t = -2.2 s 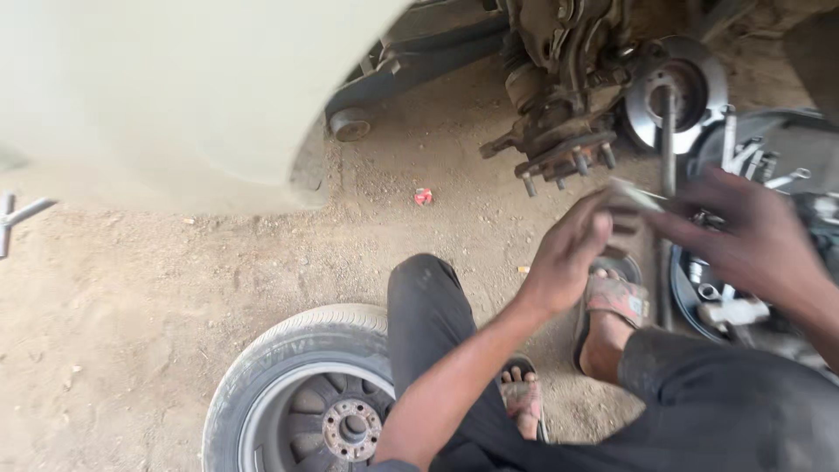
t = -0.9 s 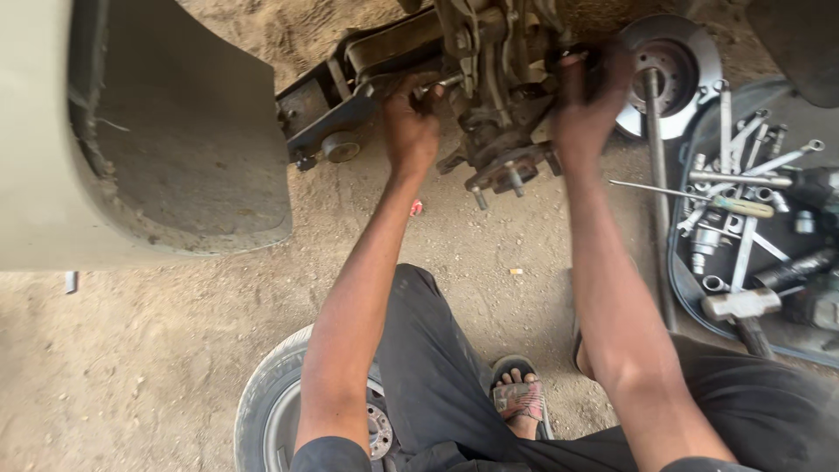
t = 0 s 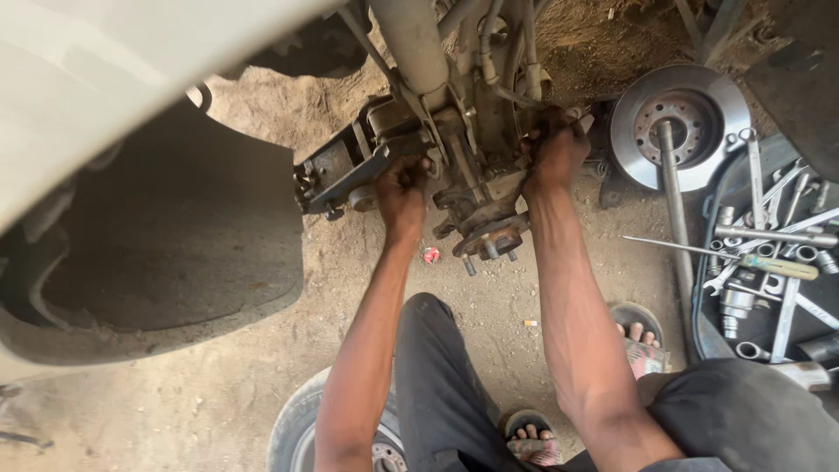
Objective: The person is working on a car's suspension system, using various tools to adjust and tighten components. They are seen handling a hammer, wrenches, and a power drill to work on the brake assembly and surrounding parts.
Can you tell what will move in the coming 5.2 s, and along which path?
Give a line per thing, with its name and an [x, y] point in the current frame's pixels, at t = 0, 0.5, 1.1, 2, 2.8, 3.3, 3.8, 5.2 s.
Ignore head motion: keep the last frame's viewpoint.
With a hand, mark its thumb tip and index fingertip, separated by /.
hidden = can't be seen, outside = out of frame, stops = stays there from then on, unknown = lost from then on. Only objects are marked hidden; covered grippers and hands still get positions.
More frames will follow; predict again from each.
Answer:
long screwdriver with pale green handle: [728, 256] [728, 256] [728, 256] [728, 256] [756, 237] [729, 241] stops
rusty steering knuckle with studded wheel hub: [488, 229] [488, 229] [493, 233] [543, 236] [565, 222] [533, 232] [511, 227] [525, 230]
left hand: [426, 167]/[429, 165] [426, 153]/[407, 123] [430, 180]/[429, 195] [489, 182]/[448, 159] [492, 175]/[457, 154] [518, 153]/[454, 126] [486, 151]/[436, 137] [494, 155]/[442, 139]
right hand: [551, 111]/[547, 113] [557, 117]/[552, 113] [556, 112]/[549, 112] [803, 328]/[806, 326] [747, 301]/[763, 303] [783, 280]/[791, 271] [502, 105]/[504, 99] [509, 111]/[503, 103]

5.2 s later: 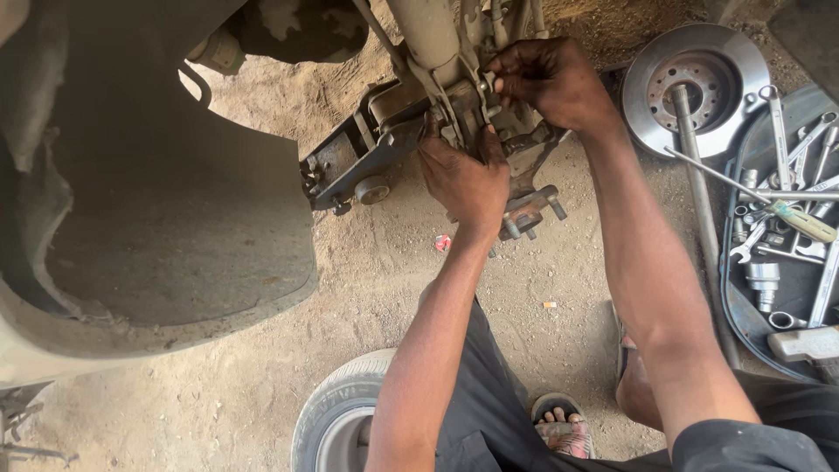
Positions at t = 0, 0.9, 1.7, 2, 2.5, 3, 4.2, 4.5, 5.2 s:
right hand: [498, 79]/[491, 71] [488, 69]/[500, 90] [496, 82]/[488, 82] [495, 58]/[499, 103] [529, 52]/[503, 87] [498, 66]/[494, 76] [518, 82]/[497, 78] [501, 76]/[491, 78] [500, 67]/[489, 86]

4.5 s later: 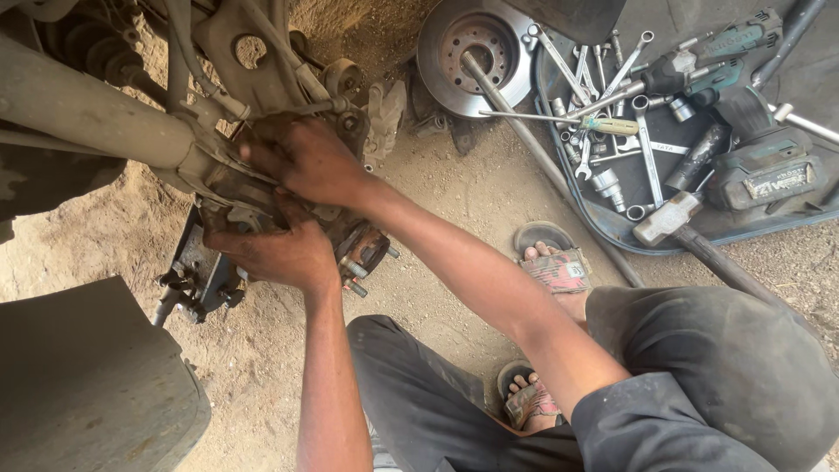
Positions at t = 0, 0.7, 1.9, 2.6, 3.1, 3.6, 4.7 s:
rusty steering knuckle with studded wheel hub: [359, 248] [359, 249] [357, 234] [355, 238] [342, 231] [327, 247] [325, 248]
left hand: [276, 189]/[212, 209] [279, 188]/[214, 207] [273, 182]/[199, 202] [269, 183]/[196, 202] [242, 199]/[186, 205] [250, 238]/[184, 249] [249, 235]/[191, 248]
right hand: [242, 152]/[245, 150] [241, 139]/[253, 155] [492, 100]/[503, 109] [578, 110]/[586, 87] [561, 96]/[572, 86] [264, 174]/[246, 165] [273, 146]/[259, 144]

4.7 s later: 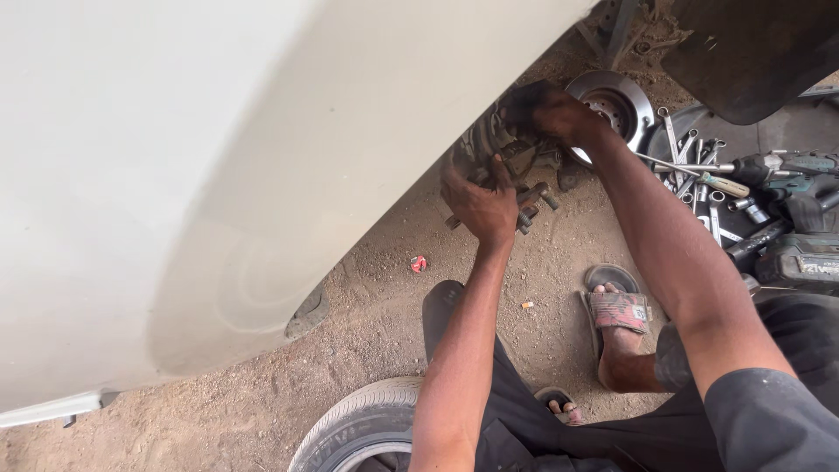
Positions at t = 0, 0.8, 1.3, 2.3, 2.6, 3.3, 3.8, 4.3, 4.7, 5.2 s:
teal cordless impact wrench with long socket: [802, 203] [802, 203] [802, 203] [802, 203] [802, 203] [802, 203] outside outside outside [706, 161]
long silver offset ring spanner: [714, 223] [714, 223] [714, 223] [714, 223] [714, 223] [714, 223] [752, 281] [733, 276] [655, 219] [405, 228]
rusty steering knuckle with studded wheel hub: [527, 199] [531, 201] [538, 204] [542, 206] [526, 213] [495, 220] stops
left hand: [498, 158]/[448, 151] [504, 159]/[459, 153] [512, 161]/[467, 153] [512, 159]/[471, 147] [504, 164]/[459, 156] [724, 304]/[721, 277] [788, 311]/[761, 304] [758, 276]/[734, 270] [689, 239]/[678, 230] [441, 233]/[435, 220]
right hand: [518, 116]/[506, 111] [521, 118]/[515, 117] [525, 115]/[517, 124] [513, 114]/[511, 127] [616, 132]/[625, 119] [814, 287]/outside [820, 274]/outside outside [731, 240]/[743, 219] [684, 180]/[693, 169]

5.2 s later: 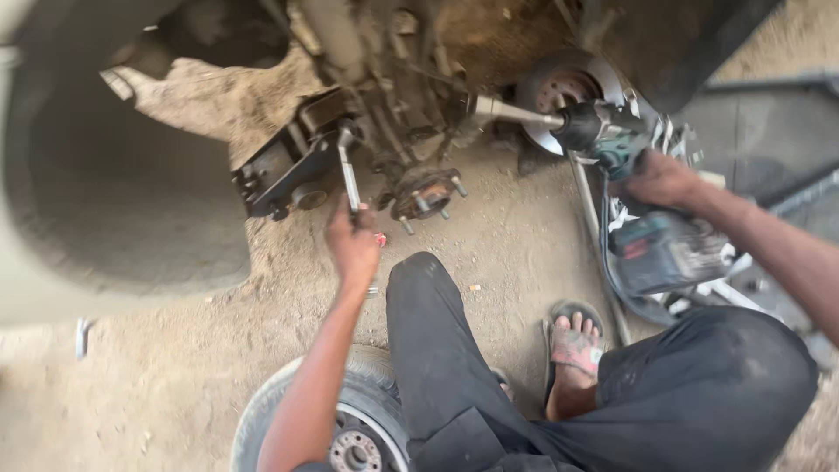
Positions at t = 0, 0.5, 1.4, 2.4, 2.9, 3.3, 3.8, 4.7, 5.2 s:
teal cordless impact wrench with long socket: [636, 177] [556, 104] [548, 72] [545, 78] stops
long silver offset ring spanner: [354, 201] [351, 227] [367, 193] [374, 183] [374, 187] [369, 187] [369, 186] [376, 186] [378, 185]
left hand: [365, 207]/[363, 196] [360, 223]/[345, 204] [378, 192]/[366, 170] [386, 179]/[386, 169] [384, 183]/[381, 170] [384, 184]/[386, 173] stops
right hand: [619, 192]/[634, 183] [550, 118]/[566, 95] [546, 90]/[579, 42] [522, 89]/[570, 44] [529, 84]/[572, 42] [531, 83]/[569, 40] [538, 56]/[552, 46] [552, 76]/[545, 66] [530, 91]/[537, 66]

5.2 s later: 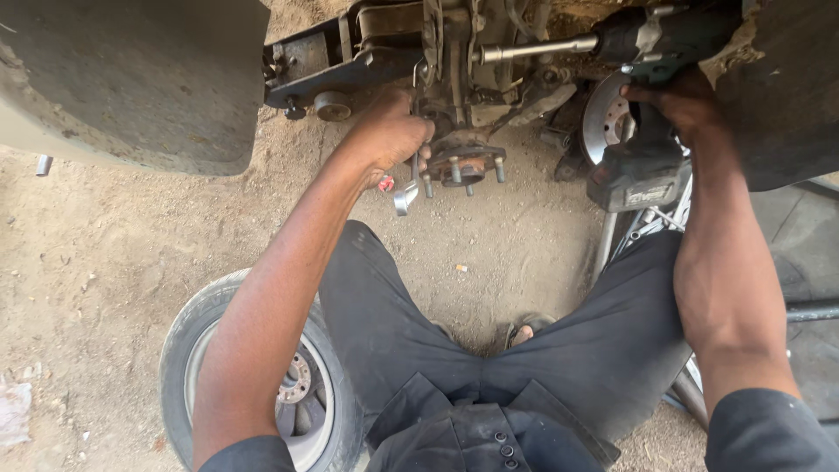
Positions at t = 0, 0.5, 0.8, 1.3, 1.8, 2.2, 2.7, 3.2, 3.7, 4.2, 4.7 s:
teal cordless impact wrench with long socket: [655, 89] [657, 76] [656, 76] [654, 83] [668, 86] [667, 88] [660, 85] [643, 81] [646, 88] [643, 89] [683, 89]
long silver offset ring spanner: [416, 134] [415, 135] [414, 136] [412, 138] [414, 138] [417, 136] [415, 134] [411, 132] [416, 135] [421, 129] [395, 136]
left hand: [429, 134]/[432, 127] [427, 133]/[430, 125] [428, 133]/[429, 119] [428, 134]/[431, 126] [424, 132]/[424, 120] [426, 132]/[422, 122] [424, 136]/[410, 94] [426, 133]/[423, 124] [429, 131]/[425, 118] [431, 120]/[434, 119] [412, 120]/[402, 81]
right hand: [623, 95]/[644, 68] [622, 83]/[650, 47] [621, 85]/[650, 46] [621, 90]/[647, 56] [641, 92]/[666, 61] [635, 95]/[659, 62] [630, 92]/[652, 61] [611, 86]/[648, 51] [621, 88]/[649, 50] [609, 87]/[639, 58] [652, 78]/[696, 44]

